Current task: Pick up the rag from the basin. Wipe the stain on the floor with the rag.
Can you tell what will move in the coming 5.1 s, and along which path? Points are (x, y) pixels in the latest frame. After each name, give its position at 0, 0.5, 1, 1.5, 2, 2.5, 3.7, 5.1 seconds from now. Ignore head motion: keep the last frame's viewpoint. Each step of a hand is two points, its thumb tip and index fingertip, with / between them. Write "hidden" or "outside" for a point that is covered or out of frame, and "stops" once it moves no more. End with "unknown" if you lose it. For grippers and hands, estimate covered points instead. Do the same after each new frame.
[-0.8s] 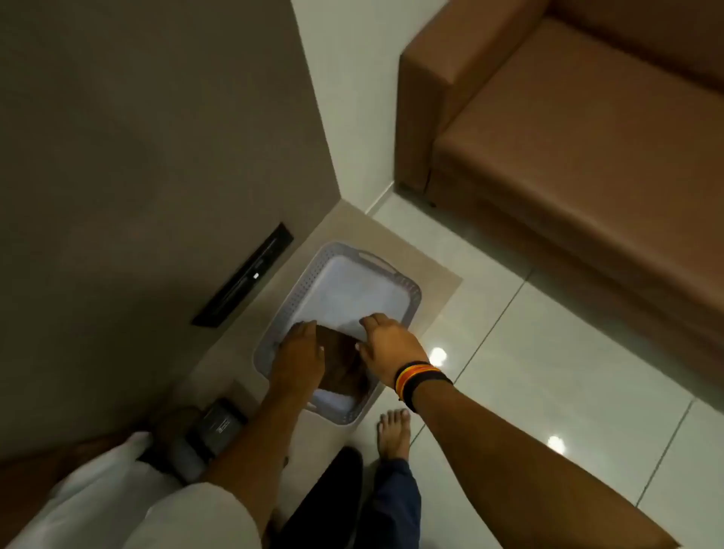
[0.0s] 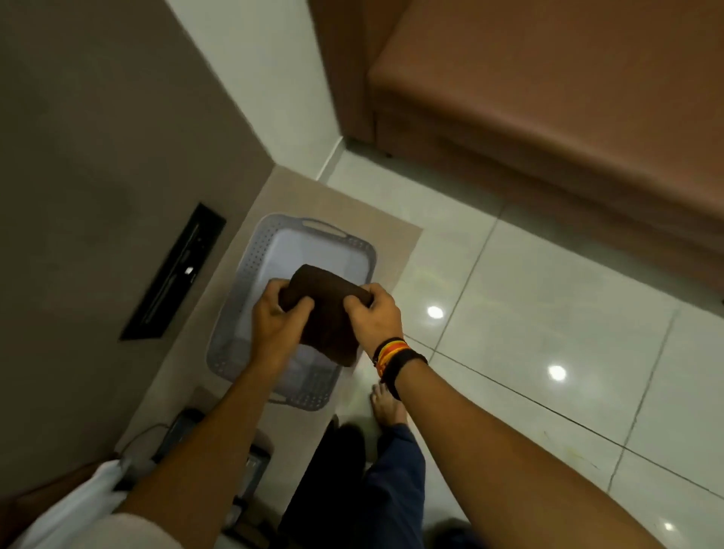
dark brown rag: (327, 312) (568, 440) (565, 487) (573, 479) (577, 479) (550, 468) (594, 440) (506, 457)
left hand: (310, 303)/(304, 294) (561, 428)/(535, 378) (557, 489)/(547, 457) (508, 438)/(551, 396) (510, 437)/(552, 396) (509, 435)/(553, 395) (505, 407)/(537, 358) (510, 383)/(540, 362)
right hand: (350, 301)/(352, 300) (603, 442)/(614, 441) (595, 500)/(601, 503) (571, 457)/(588, 482) (570, 463)/(594, 471) (538, 454)/(567, 458) (582, 420)/(609, 433) (495, 474)/(502, 445)

